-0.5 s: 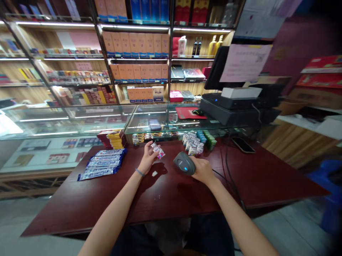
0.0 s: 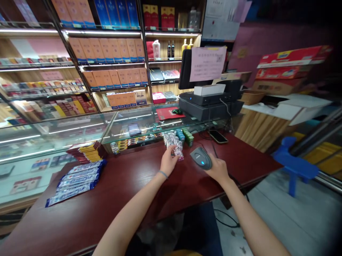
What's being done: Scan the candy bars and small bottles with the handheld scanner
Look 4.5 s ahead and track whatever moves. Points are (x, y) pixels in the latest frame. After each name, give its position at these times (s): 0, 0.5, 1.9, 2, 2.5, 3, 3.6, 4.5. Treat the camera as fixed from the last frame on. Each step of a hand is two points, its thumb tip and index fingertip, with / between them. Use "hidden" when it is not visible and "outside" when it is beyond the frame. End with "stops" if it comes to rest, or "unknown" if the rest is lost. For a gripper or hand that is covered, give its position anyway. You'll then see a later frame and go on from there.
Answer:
gray handheld barcode scanner: (201, 159) (208, 160) (149, 163) (149, 164) (150, 165) (151, 165) (149, 170) (191, 163)
small white labeled bottle: (114, 147) (114, 147) hidden hidden (114, 149) (126, 156) (128, 158) (167, 154)
left hand: (179, 156)/(178, 146) (183, 155)/(185, 146) (113, 156)/(106, 151) (116, 153)/(107, 147) (118, 149)/(110, 144) (124, 156)/(124, 149) (127, 159)/(117, 151) (172, 157)/(165, 148)
right hand: (204, 163)/(205, 156) (210, 163)/(211, 157) (153, 164)/(151, 161) (154, 165)/(151, 162) (156, 166)/(151, 161) (157, 167)/(153, 159) (156, 172)/(151, 164) (195, 168)/(194, 161)

